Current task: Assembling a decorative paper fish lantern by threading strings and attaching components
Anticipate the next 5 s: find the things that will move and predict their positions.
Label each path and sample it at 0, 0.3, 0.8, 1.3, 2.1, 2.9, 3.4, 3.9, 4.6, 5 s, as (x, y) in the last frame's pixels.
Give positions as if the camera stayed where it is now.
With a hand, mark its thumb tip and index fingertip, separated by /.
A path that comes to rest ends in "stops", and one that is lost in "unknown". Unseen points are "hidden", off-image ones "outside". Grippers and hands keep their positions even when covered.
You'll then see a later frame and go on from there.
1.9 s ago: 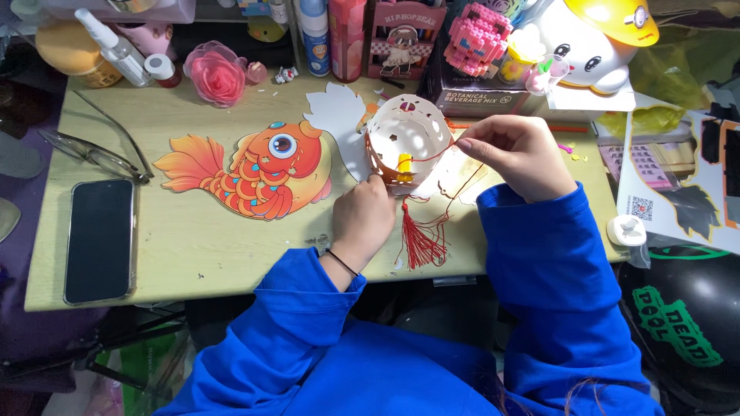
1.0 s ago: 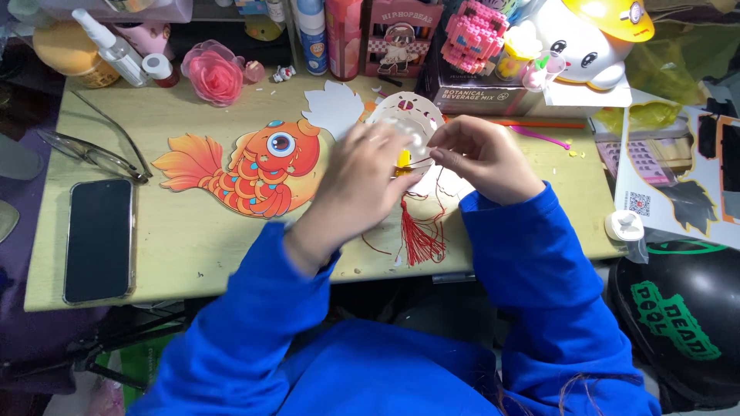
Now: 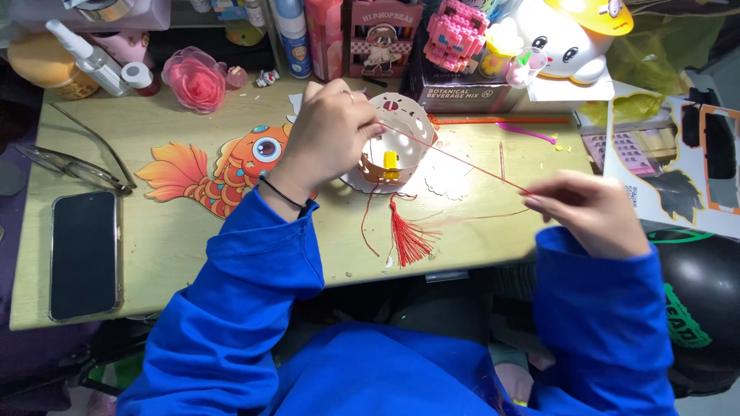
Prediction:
thin red string: (457, 158) (487, 172) (556, 256) (463, 207) (430, 181) (427, 194) (422, 196) (415, 182) (412, 186) (422, 200)
left hand: (386, 128)/(370, 131) (376, 120)/(363, 123) (383, 132)/(387, 122) (390, 190)/(391, 198) (452, 209)/(451, 201) (426, 204)/(427, 209) (415, 231)/(413, 235) (413, 201)/(416, 191) (412, 223)/(405, 197) (414, 224)/(406, 198)
right hand: (526, 204)/(525, 195) (619, 237)/(611, 225) (612, 269)/(590, 260) (540, 195)/(532, 162) (441, 184)/(438, 156) (445, 185)/(446, 162) (424, 231)/(418, 225) (414, 159)/(408, 156) (409, 176)/(405, 173) (402, 179)/(402, 176)

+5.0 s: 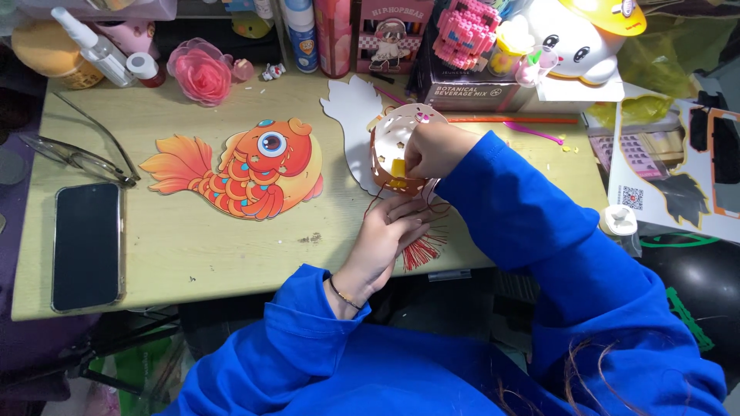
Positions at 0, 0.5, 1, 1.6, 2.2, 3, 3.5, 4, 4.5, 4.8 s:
orange and white paper lantern body with fish panel: (399, 147) (400, 142) (415, 149) (403, 169) (399, 164) (405, 166) (399, 149) stops
orange plastic handle stick: (509, 119) (509, 119) (509, 119) (492, 138) (493, 137) (499, 134) (502, 131) (511, 130) stops
left hand: (422, 223)/(414, 196) (413, 202)/(410, 192) (416, 209)/(403, 182) (410, 210)/(389, 181) (410, 206)/(391, 181) (407, 213)/(387, 174) (406, 195)/(393, 169) stops
right hand: (409, 177)/(409, 174) (406, 186)/(406, 187) (421, 192)/(420, 197) (429, 195)/(427, 199) (446, 227)/(444, 228) (446, 243)/(444, 242) (445, 249)/(443, 247) stops

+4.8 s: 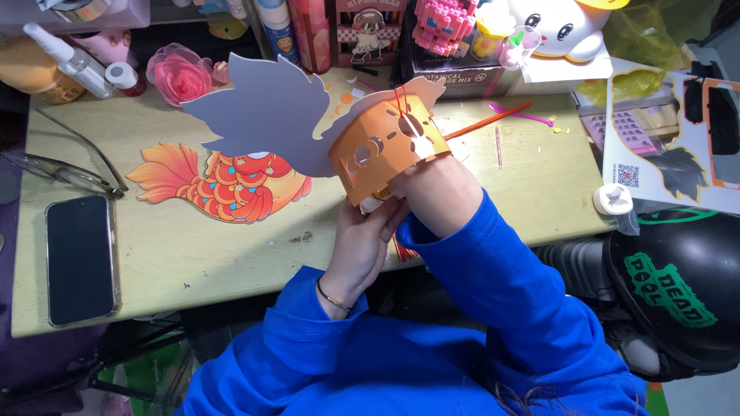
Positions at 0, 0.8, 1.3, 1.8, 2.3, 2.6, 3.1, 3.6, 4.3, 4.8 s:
orange and white paper lantern body with fish panel: (386, 147) (393, 133) (398, 147) (408, 130) (442, 96) (450, 95) (429, 96) (422, 108) (380, 148) (367, 152)
thin red string: hidden hidden (400, 207) (393, 210) (385, 212) (366, 215) (388, 164) (365, 210) (391, 266) (397, 274)
orange plastic handle stick: (480, 122) (480, 122) (480, 122) (480, 122) (480, 122) (480, 122) (508, 120) (511, 119) (475, 124) (471, 121)
left hand: (398, 193)/(381, 169) (400, 206)/(386, 167) (378, 187)/(381, 172) (375, 197)/(383, 191) (357, 266)/(357, 273) (305, 290)/(302, 295) (406, 177)/(391, 157) (346, 245)/(336, 274) (393, 306)/(382, 321) (410, 308)/(384, 320)
right hand: (439, 244)/(437, 239) (396, 173)/(394, 168) (394, 215)/(391, 194) (362, 196)/(419, 206) (435, 126)/(432, 154) (436, 125)/(434, 155) (412, 145)/(407, 157) (401, 144)/(432, 159) (353, 185)/(363, 186) (364, 225)/(386, 237)

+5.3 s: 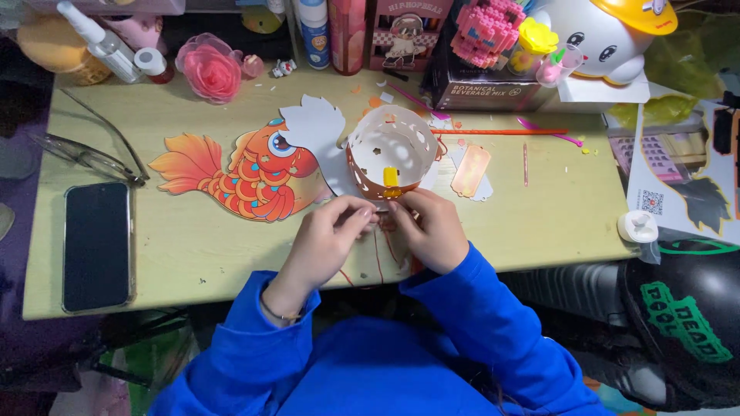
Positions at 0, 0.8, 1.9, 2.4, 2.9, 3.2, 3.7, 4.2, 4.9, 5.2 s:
orange and white paper lantern body with fish panel: (391, 153) (396, 147) (426, 221) (412, 229) (414, 215) (415, 216) (405, 177) (387, 148) (408, 165) (414, 154)
thin red string: (380, 237) (386, 234) hidden hidden hidden hidden hidden (386, 238) (394, 257) (387, 257)
orange plastic handle stick: (499, 132) (500, 133) (538, 151) (525, 158) (540, 150) (537, 153) (506, 158) (495, 155) (503, 152) (512, 152)
left hand: (369, 213)/(377, 210) (401, 193)/(403, 203) (391, 259)/(388, 238) (394, 251)/(361, 197) (392, 257)/(378, 214) (395, 258)/(392, 226) (408, 251)/(403, 233) (391, 223)/(395, 241) (397, 239)/(393, 245) (387, 229)/(391, 235)
right hand: (394, 204)/(393, 212) (393, 227)/(384, 240) (432, 238)/(430, 225) (450, 259)/(447, 249) (456, 268)/(451, 258) (453, 266)/(448, 257) (452, 259)/(446, 251) (444, 254)/(438, 246) (418, 193)/(409, 184) (416, 190)/(405, 182)

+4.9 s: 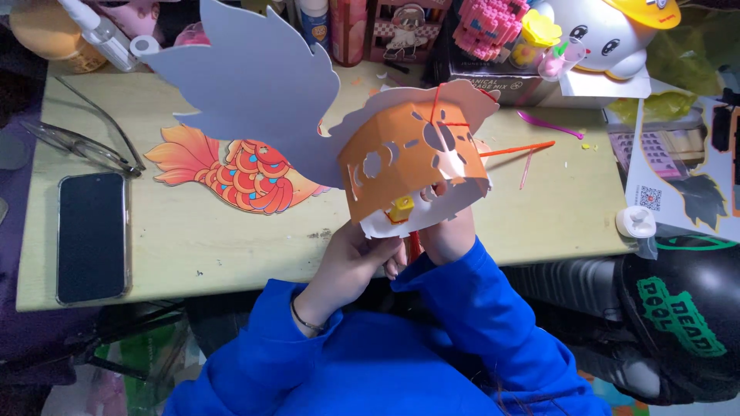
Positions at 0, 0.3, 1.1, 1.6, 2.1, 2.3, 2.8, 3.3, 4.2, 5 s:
orange and white paper lantern body with fish panel: (410, 162) (417, 151) (382, 130) (352, 156) (360, 167) (360, 168) (360, 154) stops
thin red string: (395, 254) (389, 255) (371, 205) (376, 216) (381, 218) (382, 210) (388, 232) (386, 240) (390, 220) (390, 219)
orange paper tags: (473, 153) (473, 153) (473, 153) (473, 153) (473, 153) (473, 153) (473, 153) (473, 153) (473, 153) (489, 186)
orange plastic handle stick: (506, 150) (515, 150) (488, 158) (482, 154) (486, 155) (486, 155) (486, 155) (486, 155) (486, 155) (478, 147)
left hand: (399, 237)/(395, 243) (389, 226)/(393, 232) (382, 207)/(401, 202) (389, 224)/(406, 231) (409, 257)/(420, 264) (407, 258)/(420, 267) (381, 203)/(391, 205) (381, 205)/(389, 201) (416, 242)/(424, 247) (419, 246)/(428, 249)
right hand: (420, 190)/(411, 181) (417, 187)/(407, 179) (408, 184)/(401, 189) (402, 193)/(396, 190) (378, 232)/(379, 234) (372, 217)/(374, 225) (393, 221)/(390, 233) (426, 258)/(418, 259) (471, 176)/(495, 173) (476, 198)/(495, 179)

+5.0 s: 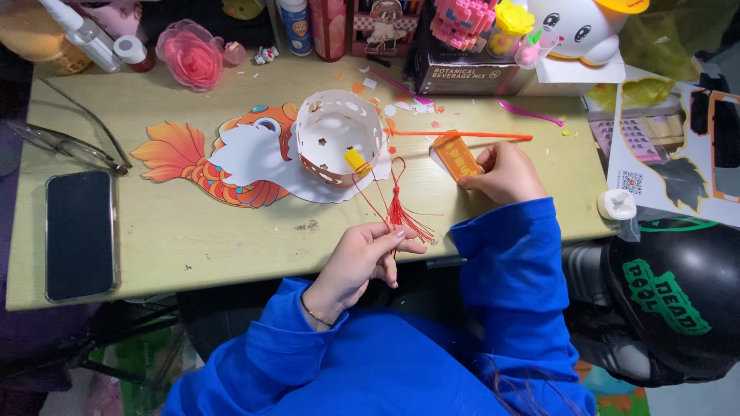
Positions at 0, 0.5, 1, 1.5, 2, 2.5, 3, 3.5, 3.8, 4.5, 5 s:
orange paper tags: (457, 158) (466, 176) (445, 190) (464, 179) (448, 199) (408, 249) (398, 254) stops
left hand: (405, 233)/(415, 237) (400, 231)/(412, 234) (401, 232)/(413, 234) (398, 235)/(410, 234) (398, 236)/(410, 234) (384, 222)/(411, 240) (397, 228)/(411, 241) (398, 232)/(417, 244) (397, 232)/(416, 243) (399, 238)/(416, 242) (400, 242)/(414, 244)
right hand: (462, 187)/(480, 168) (485, 190)/(488, 171) (430, 201)/(461, 180) (473, 182)/(472, 170) (463, 199)/(456, 186) (408, 255)/(417, 226) (424, 261)/(419, 233) (398, 282)/(397, 277) (411, 274)/(403, 269) stops

